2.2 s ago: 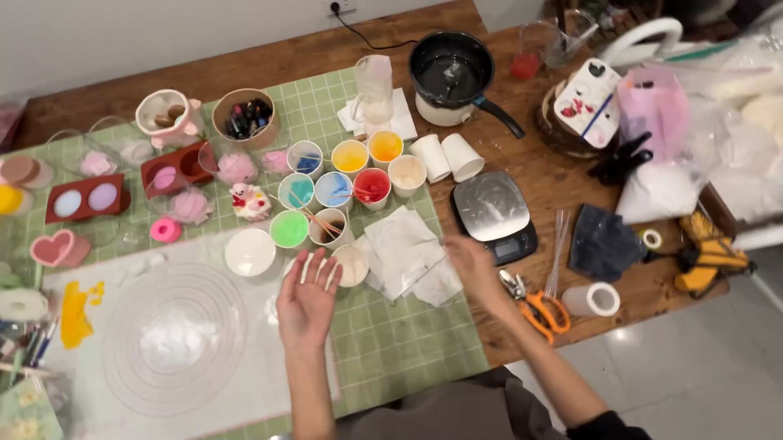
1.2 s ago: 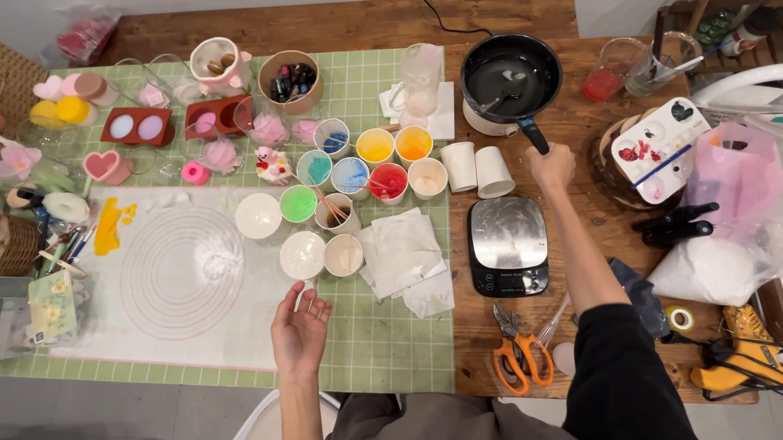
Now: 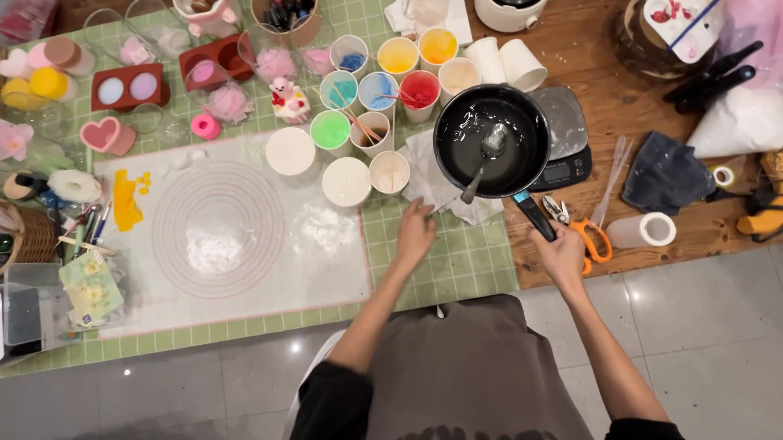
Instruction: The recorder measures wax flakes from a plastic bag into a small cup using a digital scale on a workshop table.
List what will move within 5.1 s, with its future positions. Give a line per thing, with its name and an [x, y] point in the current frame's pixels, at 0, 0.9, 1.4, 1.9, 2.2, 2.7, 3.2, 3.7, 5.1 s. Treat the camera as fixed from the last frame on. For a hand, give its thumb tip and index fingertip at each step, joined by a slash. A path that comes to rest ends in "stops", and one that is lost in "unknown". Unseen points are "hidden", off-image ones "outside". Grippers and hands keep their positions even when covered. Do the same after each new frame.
black saucepan with spoon: [492, 142] [517, 140] [464, 164] [460, 164] [461, 160] [457, 156] stops
clear plastic measuring cup: [428, 10] [428, 10] [428, 10] [428, 10] [428, 10] [428, 10] [428, 10] outside [596, 92]
left hand: [431, 222]/[431, 207] [435, 205]/[422, 191] [407, 210]/[410, 202] [385, 193]/[395, 205] [380, 192]/[388, 201] [374, 190]/[382, 211] [388, 17]/[386, 19] outside [556, 153]/[560, 140]
right hand: [530, 231]/[539, 237] [555, 233]/[559, 238] [513, 236]/[519, 242] [508, 234]/[515, 239] [505, 233]/[511, 241] [499, 231]/[517, 227] [553, 145]/[549, 148] [555, 128]/[548, 128] [568, 146]/[559, 132]

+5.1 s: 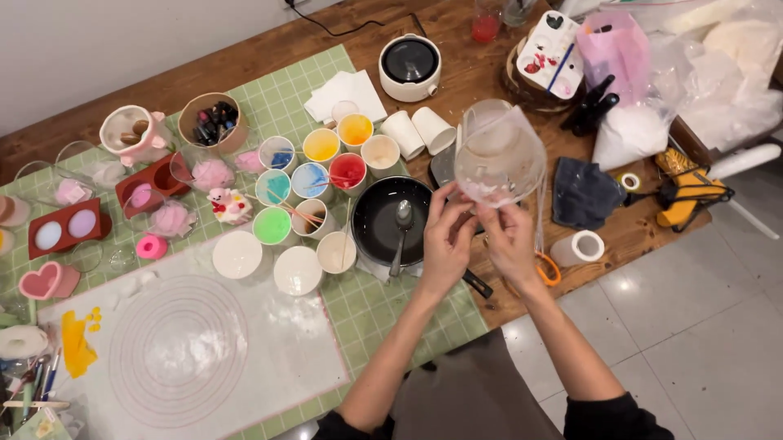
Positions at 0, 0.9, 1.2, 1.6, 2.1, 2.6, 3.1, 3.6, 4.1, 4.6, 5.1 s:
clear plastic measuring cup: [499, 153] [474, 235] [471, 242] [469, 248] [512, 231] [733, 153] [761, 122] outside [772, 117] [768, 120] [758, 126]
left hand: [471, 215]/[471, 204] [477, 261]/[480, 248] [480, 260]/[476, 253] [481, 260]/[477, 259] [485, 241]/[485, 240] [517, 190]/[534, 194] [669, 179]/[665, 168] [724, 196]/[730, 162] [688, 193]/[683, 168] [685, 202]/[688, 177] [675, 202]/[682, 179]
right hand: [482, 206]/[472, 195] [478, 253]/[473, 245] [478, 257]/[471, 247] [480, 263]/[474, 253] [498, 263]/[490, 258] [681, 209]/[662, 212] [714, 182]/[714, 190] [715, 183]/[713, 185] [709, 185]/[707, 187] [705, 187]/[704, 188] [700, 189]/[698, 191]

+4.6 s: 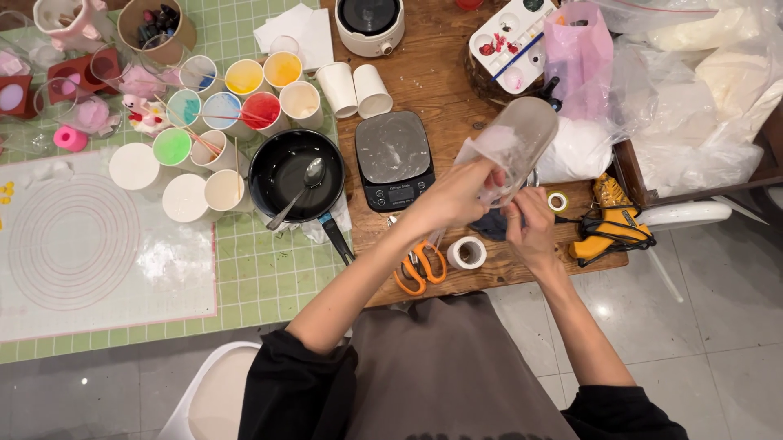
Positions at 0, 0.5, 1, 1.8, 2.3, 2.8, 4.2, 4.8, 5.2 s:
clear plastic measuring cup: [510, 147] [498, 149] [503, 148] [504, 148] [499, 151] [507, 146] [474, 147] [469, 153] [464, 163]
left hand: [482, 209]/[495, 187] [475, 207]/[489, 187] [480, 201]/[482, 183] [481, 213]/[488, 196] [478, 216]/[483, 208] [482, 210]/[507, 174] [447, 210]/[456, 191] [445, 213]/[450, 186] [442, 198]/[440, 193]
right hand: [507, 201]/[504, 202] [501, 202]/[498, 203] [501, 201]/[499, 203] [505, 204]/[502, 204] [500, 206]/[496, 206] [508, 201]/[502, 200] [477, 200]/[474, 202] [472, 204]/[471, 207] [473, 204]/[470, 212]

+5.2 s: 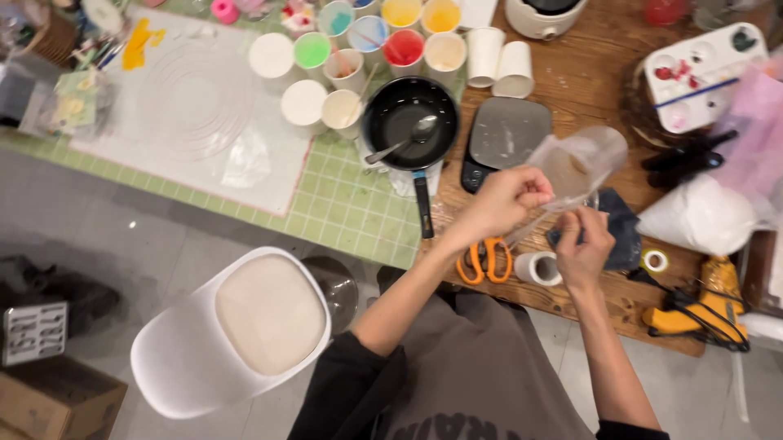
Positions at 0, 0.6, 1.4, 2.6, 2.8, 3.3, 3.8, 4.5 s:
clear plastic measuring cup: [575, 169] [552, 161] [572, 167] [565, 174] [539, 181] [537, 172] [554, 168] [577, 182]
left hand: [542, 197]/[542, 191] [377, 200]/[377, 195] [526, 195]/[530, 164] [517, 177]/[514, 172] [496, 167]/[495, 153] [353, 175]/[352, 178] [450, 142]/[455, 121] [505, 182]/[507, 156]
right hand: [569, 214]/[562, 221] [553, 206]/[538, 202] [554, 232]/[553, 230] [564, 238]/[560, 236] [550, 240]/[548, 240] [568, 206]/[544, 212] [585, 213]/[566, 216] [566, 240]/[577, 233]

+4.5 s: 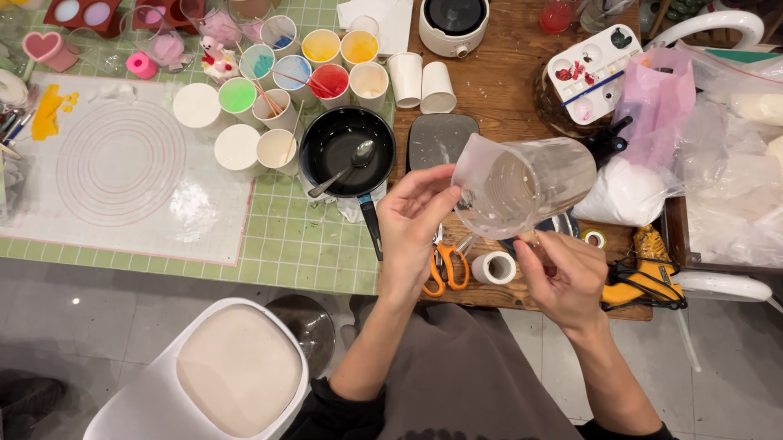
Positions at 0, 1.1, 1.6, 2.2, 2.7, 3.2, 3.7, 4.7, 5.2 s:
clear plastic measuring cup: [520, 186] [508, 193] [507, 180] [512, 168] [493, 141] [449, 132] [460, 139] [482, 124] [482, 124]
zip bag of wax flakes: [740, 98] [740, 98] [740, 98] [740, 98] [740, 98] [740, 98] [740, 98] outside outside
left hand: [457, 193]/[455, 169] [450, 189]/[439, 175] [451, 176]/[441, 161] [458, 161]/[450, 152] [408, 170]/[408, 171] [350, 189]/[362, 229] [413, 156]/[428, 179] [580, 157]/[589, 169] [601, 169]/[607, 175]
right hand: [519, 240]/[528, 232] [495, 243]/[499, 232] [492, 226]/[493, 219] [494, 210]/[497, 207] [505, 170]/[493, 172] [464, 153]/[453, 155] [471, 166]/[461, 164] [764, 46]/[756, 47] unknown

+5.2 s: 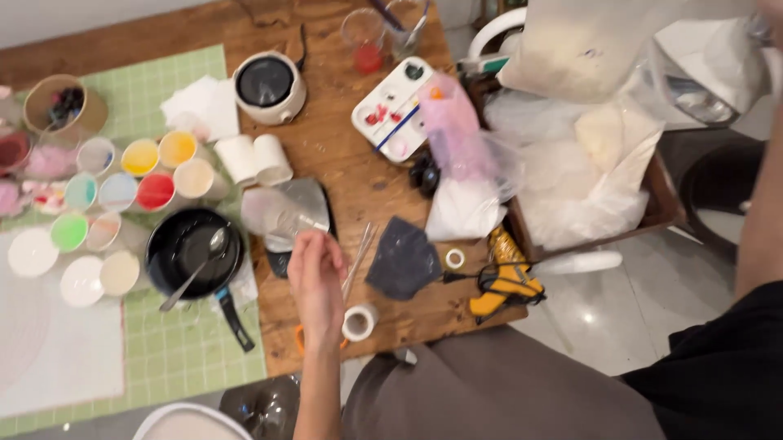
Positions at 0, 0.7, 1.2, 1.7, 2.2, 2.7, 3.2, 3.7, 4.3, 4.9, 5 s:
zip bag of wax flakes: [527, 137] [362, 276] [339, 293] [349, 276] [353, 273] [360, 282] [348, 278] [394, 267] [358, 216] [343, 217] [336, 217]
left hand: [313, 239]/[324, 241] [205, 314]/[221, 316] [367, 267]/[375, 276] [403, 269]/[398, 281] [409, 263]/[406, 283] [407, 273]/[413, 289] [363, 285]/[361, 300] [369, 307]/[367, 319] [362, 260]/[347, 212] [348, 252]/[398, 225] [346, 250]/[400, 223]

